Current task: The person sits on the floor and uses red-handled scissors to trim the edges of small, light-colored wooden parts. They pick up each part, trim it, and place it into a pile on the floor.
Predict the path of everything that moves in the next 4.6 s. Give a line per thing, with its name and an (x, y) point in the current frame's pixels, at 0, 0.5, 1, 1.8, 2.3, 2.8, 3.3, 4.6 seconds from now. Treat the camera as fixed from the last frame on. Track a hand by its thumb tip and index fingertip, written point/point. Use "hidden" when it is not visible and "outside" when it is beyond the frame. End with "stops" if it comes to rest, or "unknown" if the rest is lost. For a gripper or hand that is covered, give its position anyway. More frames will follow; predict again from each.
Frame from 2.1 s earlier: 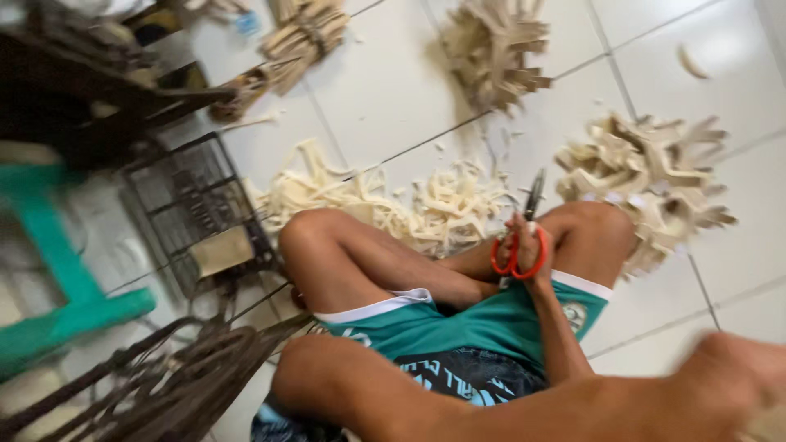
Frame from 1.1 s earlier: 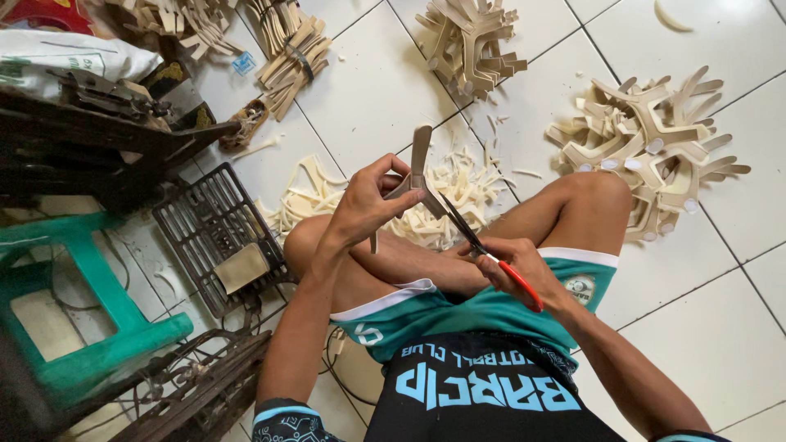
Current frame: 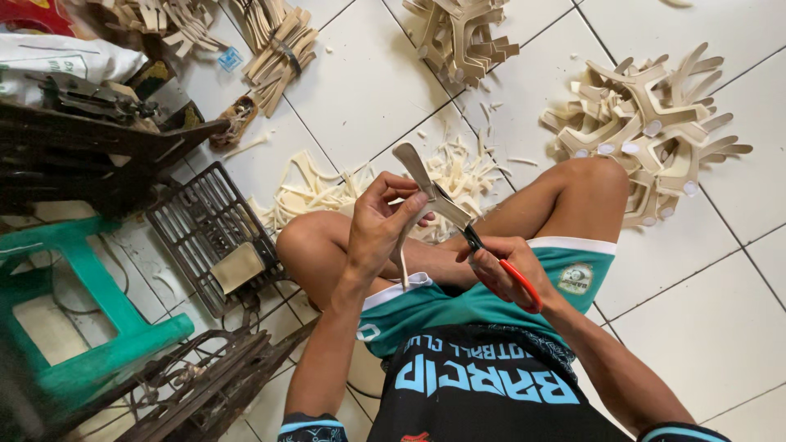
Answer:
red-handled scissors: (483, 252) (575, 226) (567, 232) (558, 247) (558, 249) (548, 241) (516, 222) (495, 223)
beige branched cutout piece: (431, 196) (449, 137) (450, 36) (447, 36) hidden hidden hidden hidden
beige branched cutout piece: hidden hidden hidden hidden (614, 106) (594, 89) (502, 141) (445, 156)
left hand: (420, 198)/(416, 190) (443, 136)/(434, 120) (466, 66)/(436, 47) (457, 42)/(408, 14) (580, 115)/(570, 101) (592, 102)/(574, 99) (484, 149)/(478, 147) (433, 174)/(424, 150)
right hand: (476, 252)/(464, 265) (577, 218)/(551, 226) (567, 222)/(544, 227) (554, 237)/(534, 241) (578, 249)/(535, 242) (566, 239)/(527, 232) (530, 221)/(495, 229) (480, 234)/(499, 206)

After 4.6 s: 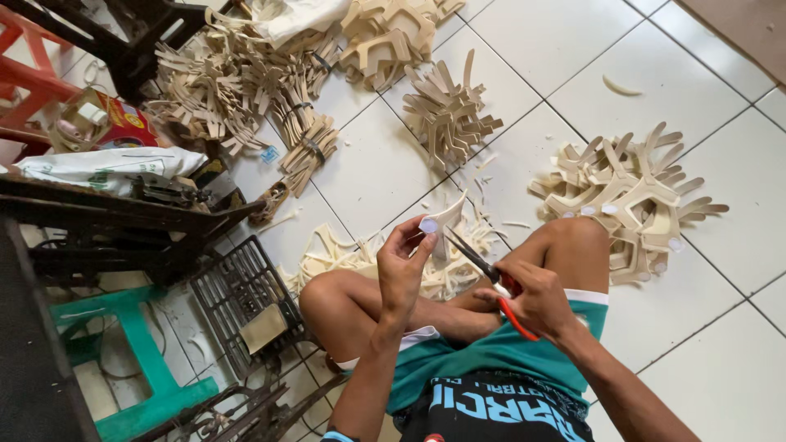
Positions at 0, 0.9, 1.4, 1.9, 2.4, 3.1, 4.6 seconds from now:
red-handled scissors: (495, 280) (500, 241) (498, 256) (496, 300) (503, 303) (518, 251) (508, 258)
beige branched cutout piece: (442, 221) (457, 194) (438, 214) (413, 205) (411, 211) (455, 236) (464, 264)
left hand: (434, 237)/(425, 218) (455, 258)/(452, 248) (461, 245)/(465, 244) (438, 234)/(441, 237) (440, 242)/(441, 243) (466, 277)/(473, 283) (453, 261)/(454, 262)
right hand: (481, 290)/(497, 264) (473, 257)/(480, 243) (475, 257)/(484, 245) (512, 293)/(489, 318) (525, 288)/(491, 324) (490, 261)/(487, 255) (476, 274)/(485, 263)

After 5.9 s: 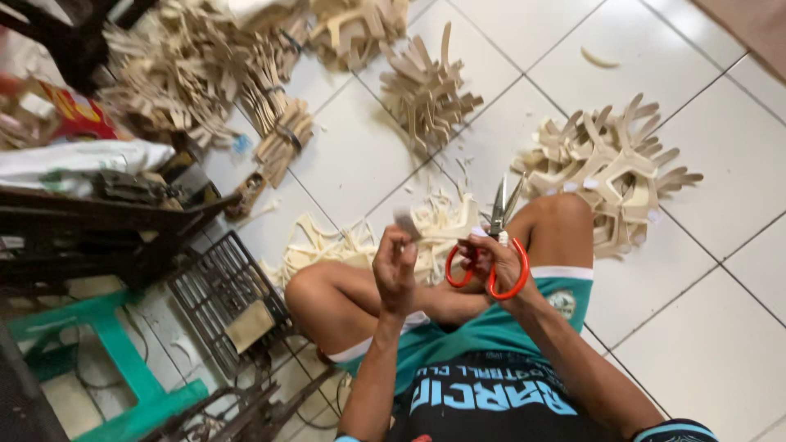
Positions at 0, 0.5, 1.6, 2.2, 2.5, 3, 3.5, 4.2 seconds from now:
red-handled scissors: (495, 237) (466, 246) (455, 264) (468, 273) (471, 270) (490, 267) (472, 277) (464, 291)
beige branched cutout piece: (438, 230) (367, 218) (383, 252) (358, 215) (370, 217) (379, 203) (407, 203) (397, 195)
left hand: (416, 241)/(410, 230) (403, 216)/(403, 205) (418, 241)/(415, 217) (391, 230)/(394, 221) (401, 235)/(404, 225) (388, 225)/(376, 216) (402, 241)/(395, 218) (391, 236)/(383, 214)
right hand: (475, 238)/(468, 242) (448, 256)/(453, 240) (461, 267)/(447, 279) (467, 273)/(456, 287) (469, 271)/(461, 287) (477, 284)/(486, 267) (455, 288)/(464, 277) (451, 291)/(462, 303)

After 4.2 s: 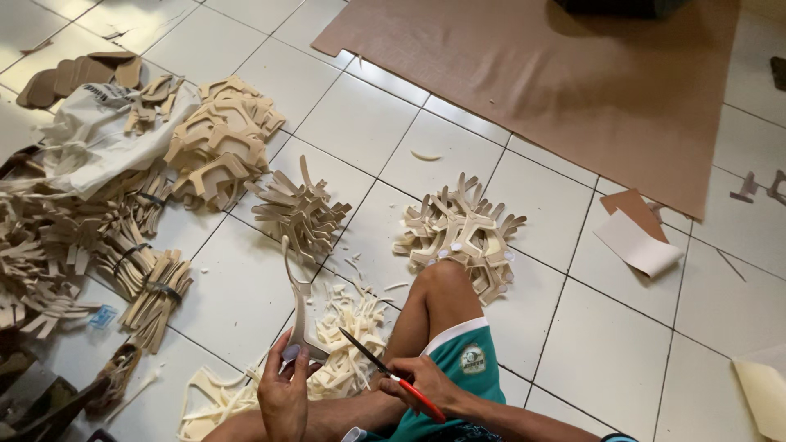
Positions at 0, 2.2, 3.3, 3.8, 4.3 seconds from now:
red-handled scissors: (393, 376) hidden (395, 361) (378, 384) (540, 317)
beige branched cutout piece: (300, 307) (266, 319) (306, 311) (316, 316) (281, 313)
left hand: (305, 350)/(291, 330) (275, 346)/(264, 334) (312, 352)/(299, 335) (314, 355)/(304, 338) (286, 354)/(272, 336)
right hand: (381, 381)/(396, 389) (772, 305)/(741, 301) (385, 367)/(396, 374) (373, 394)/(374, 395) (524, 305)/(505, 302)

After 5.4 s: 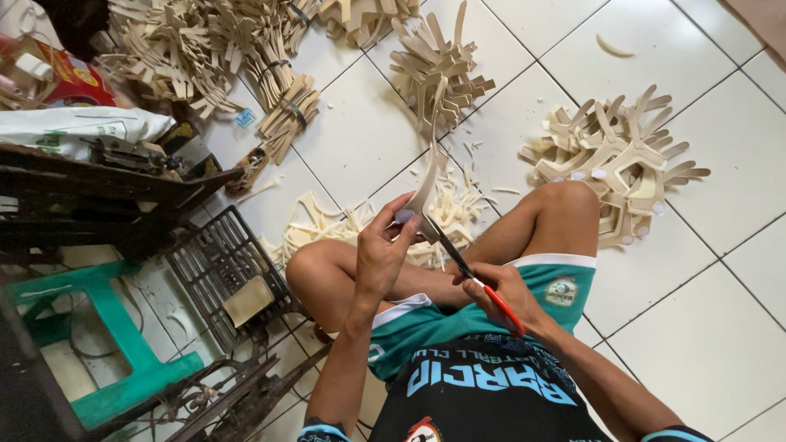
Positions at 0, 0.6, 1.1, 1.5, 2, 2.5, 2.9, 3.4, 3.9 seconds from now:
red-handled scissors: (472, 275) (473, 282) (477, 286) (477, 276) (483, 282) (488, 282) (480, 273) (486, 261) (479, 267)
beige branched cutout piece: (427, 184) (419, 183) (416, 186) (425, 197) (425, 207) (428, 218) (450, 234) (478, 230) (413, 243)
left hand: (418, 219)/(414, 194) (409, 215)/(411, 199) (416, 227)/(414, 212) (432, 242)/(423, 219) (426, 218)/(426, 207) (421, 220)/(418, 202) (433, 233)/(425, 226) (451, 236)/(445, 230) (412, 226)/(414, 225)
right hand: (462, 281)/(460, 283) (463, 286)/(467, 292) (466, 288)/(472, 303) (468, 275)/(458, 282) (474, 283)/(467, 294) (477, 282)/(479, 300) (472, 267)/(461, 277) (483, 260)/(480, 284) (474, 273)/(463, 278)

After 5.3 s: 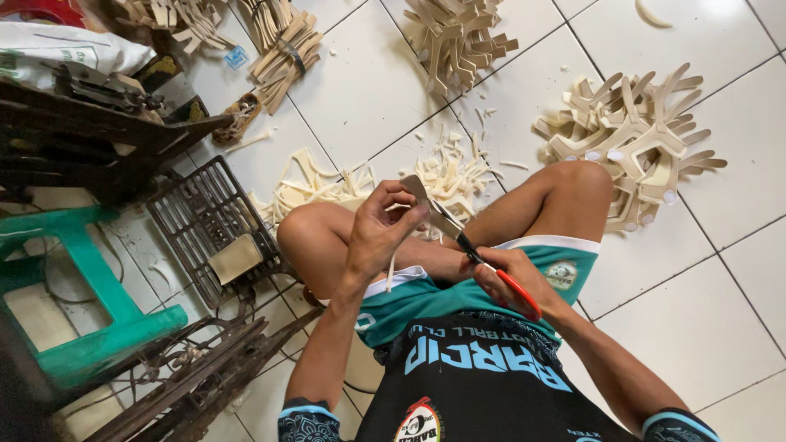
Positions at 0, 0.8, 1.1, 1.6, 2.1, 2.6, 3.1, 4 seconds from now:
red-handled scissors: (478, 259) (548, 246) (542, 247) (540, 266) (554, 262) (547, 249) (464, 248) (526, 187)
beige branched cutout piece: (424, 211) (444, 30) (436, 53) hidden hidden hidden hidden hidden
beige branched cutout piece: hidden hidden hidden hidden (606, 137) (488, 143) (427, 180) (471, 180)
left hand: (422, 211)/(414, 195) (442, 44)/(415, 33) (441, 141)/(434, 134) (616, 156)/(619, 141) (606, 173)/(612, 154) (483, 156)/(483, 149) (410, 191)/(405, 188) (425, 213)/(414, 190)
right hand: (475, 266)/(470, 275) (550, 238)/(531, 252) (551, 244)/(522, 250) (561, 267)/(521, 263) (575, 263)/(533, 254) (552, 244)/(523, 248) (480, 245)/(446, 262) (495, 192)/(509, 178)

